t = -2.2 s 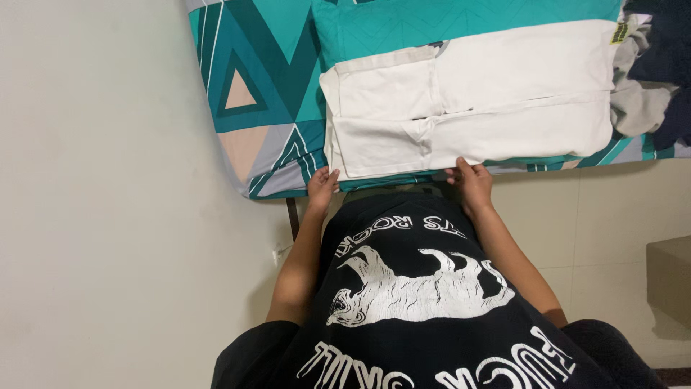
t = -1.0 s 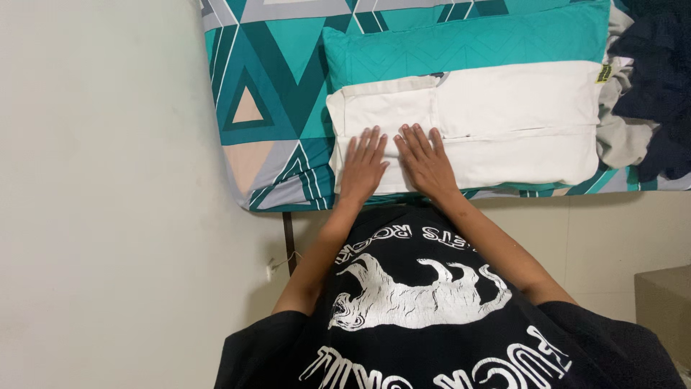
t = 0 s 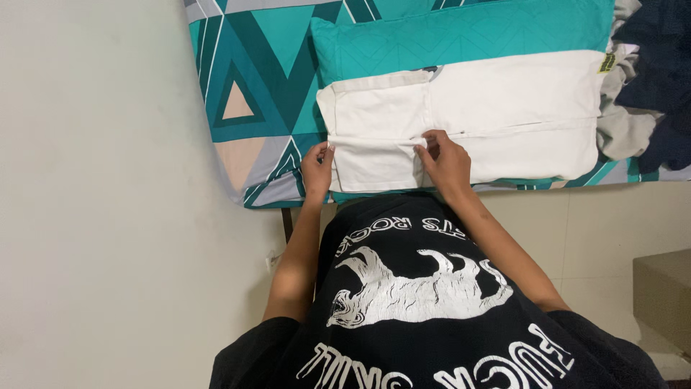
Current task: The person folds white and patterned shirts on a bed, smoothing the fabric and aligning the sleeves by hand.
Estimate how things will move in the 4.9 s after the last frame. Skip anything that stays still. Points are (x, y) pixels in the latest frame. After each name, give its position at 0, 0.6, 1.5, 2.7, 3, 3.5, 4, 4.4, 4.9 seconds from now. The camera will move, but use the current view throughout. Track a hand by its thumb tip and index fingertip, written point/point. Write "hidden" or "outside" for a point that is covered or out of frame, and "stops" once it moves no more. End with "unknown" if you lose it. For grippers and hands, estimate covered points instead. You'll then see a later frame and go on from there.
left hand: (332, 147)/(329, 144) (341, 143)/(335, 129) (380, 142)/(365, 114) (367, 159)/(369, 133) (376, 155)/(378, 129) (365, 144)/(371, 128) (356, 144)/(374, 126) (343, 155)/(365, 130) (407, 153)/(404, 118)
right hand: (415, 150)/(427, 138) (413, 132)/(404, 127) (412, 113)/(407, 108) (402, 148)/(396, 133) (384, 154)/(383, 125) (397, 170)/(387, 146) (409, 151)/(400, 136) (410, 151)/(402, 129) (422, 143)/(433, 109)

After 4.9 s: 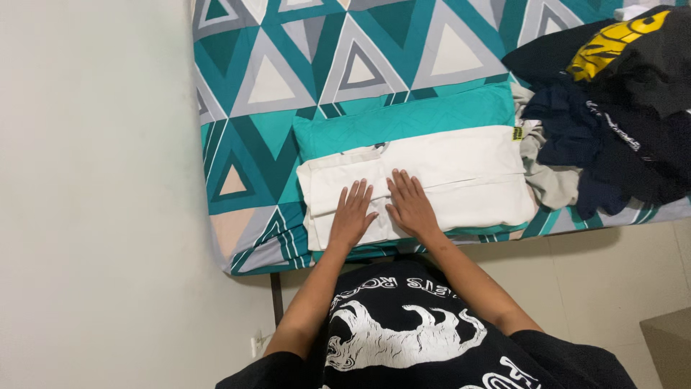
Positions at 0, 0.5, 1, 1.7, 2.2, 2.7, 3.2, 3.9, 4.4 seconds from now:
white shirt with yellow tag: (419, 185) (399, 190) (380, 197) (378, 195) (379, 201) (383, 200) (386, 198) (383, 195) (380, 200)
left hand: (377, 214)/(370, 186) (361, 214)/(352, 189) (335, 218)/(332, 192) (333, 220)/(329, 194) (366, 201)/(368, 188) (415, 197)/(420, 190) (418, 197)/(422, 193) (415, 201)/(420, 195) (414, 204)/(421, 197)
right hand: (387, 204)/(391, 178) (387, 210)/(388, 180) (393, 210)/(393, 180) (422, 201)/(431, 171) (482, 177)/(480, 174) (486, 179)/(488, 181) (491, 177)/(489, 178) (484, 175)/(492, 170) (487, 144)/(488, 148)

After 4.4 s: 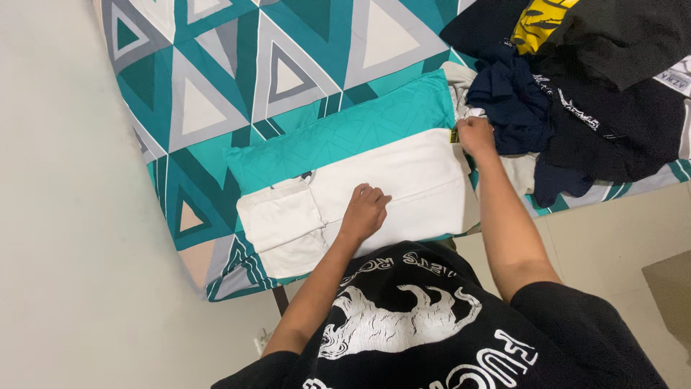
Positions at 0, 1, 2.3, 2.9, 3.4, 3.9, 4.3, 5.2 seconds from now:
white shirt with yellow tag: (352, 201) (355, 202) (359, 201) (356, 203) (354, 201) (361, 197) (365, 190) (392, 176)
left hand: (382, 207)/(389, 198) (402, 211)/(403, 196) (442, 202)/(447, 180) (421, 211)/(429, 189) (389, 210)/(377, 182) (371, 211)/(362, 188) (338, 212)/(341, 203) (330, 219)/(303, 206)
right hand: (462, 120)/(464, 123) (454, 134)/(452, 129) (451, 150)/(457, 135) (416, 162)/(419, 135) (423, 156)/(426, 130) (383, 191)/(379, 164) (400, 170)/(405, 142) (344, 207)/(334, 184)

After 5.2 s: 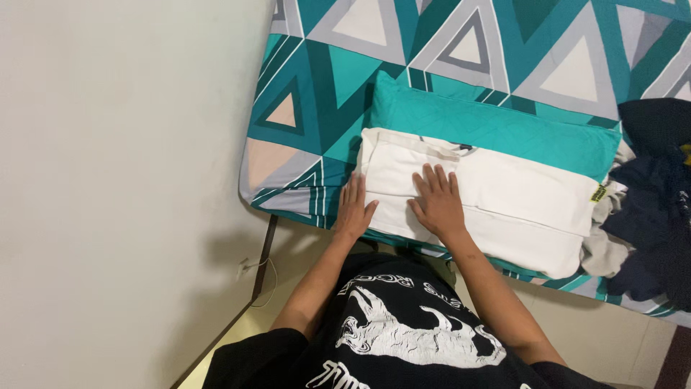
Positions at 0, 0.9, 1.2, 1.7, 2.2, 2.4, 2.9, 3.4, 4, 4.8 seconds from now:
white shirt with yellow tag: (473, 201) (479, 197) (476, 193) (478, 193) (486, 197) (483, 194) (482, 198) (481, 200) (476, 200) (477, 210)
left hand: (379, 201)/(363, 174) (369, 215)/(358, 205) (372, 213)/(367, 215) (381, 196)/(371, 176) (375, 190)/(372, 185) (365, 173)/(365, 171) (384, 160)/(379, 162) (382, 161)/(377, 163) (382, 148)/(376, 148) (419, 204)/(429, 185)
right hand: (410, 200)/(414, 174) (422, 137)/(426, 127) (419, 132)/(422, 123) (431, 201)/(424, 175) (466, 172)/(460, 163) (481, 161)/(485, 154) (472, 152)/(476, 153) (470, 147)/(474, 149) (466, 150)/(469, 156) (438, 193)/(452, 168)

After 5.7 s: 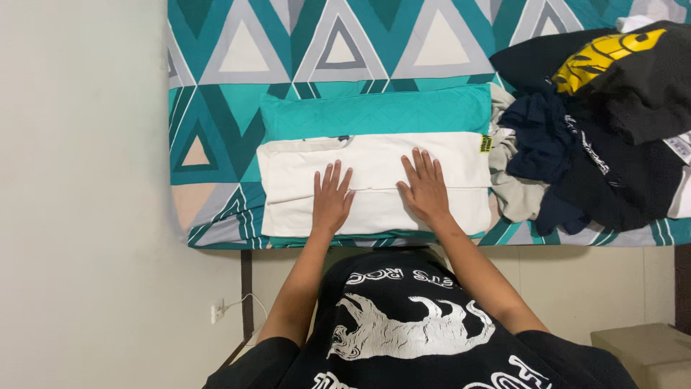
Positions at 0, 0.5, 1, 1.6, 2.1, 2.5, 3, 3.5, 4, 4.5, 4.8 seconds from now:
left hand: (351, 190)/(347, 167) (346, 195)/(349, 187) (347, 197)/(348, 192) (417, 186)/(422, 172) (436, 192)/(432, 193) (425, 196)/(426, 195) (427, 209)/(439, 187) (414, 187)/(417, 164) stops
right hand: (398, 183)/(405, 156) (452, 189)/(449, 171) (478, 190)/(480, 184) (466, 169)/(470, 156) (480, 186)/(481, 188) (479, 186)/(480, 188) (490, 177)/(501, 171) (421, 167)/(420, 144) (443, 159)/(448, 139) (463, 161)/(474, 142) (485, 174)/(488, 162)

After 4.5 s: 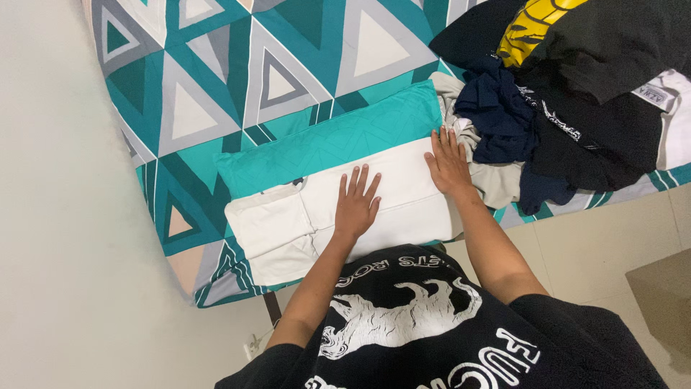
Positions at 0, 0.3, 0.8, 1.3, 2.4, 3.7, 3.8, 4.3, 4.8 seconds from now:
white shirt with yellow tag: (343, 209) (345, 208) (350, 201) (354, 195) (357, 194) (355, 200) (353, 200) (339, 206) (337, 207)
left hand: (380, 198)/(380, 173) (381, 200)/(380, 175) (405, 219)/(407, 192) (311, 213)/(299, 196) (269, 264)/(255, 262) (318, 202)/(317, 191) (367, 198)/(367, 190) (445, 238)/(420, 179) (429, 220)/(409, 178)
right hand: (427, 155)/(436, 131) (452, 163)/(454, 149) (461, 174)/(455, 179) (460, 169)/(469, 161) (469, 186)/(468, 194) (464, 171)/(469, 166) (462, 168)/(463, 167) (429, 169)/(431, 164) (419, 170)/(416, 167)

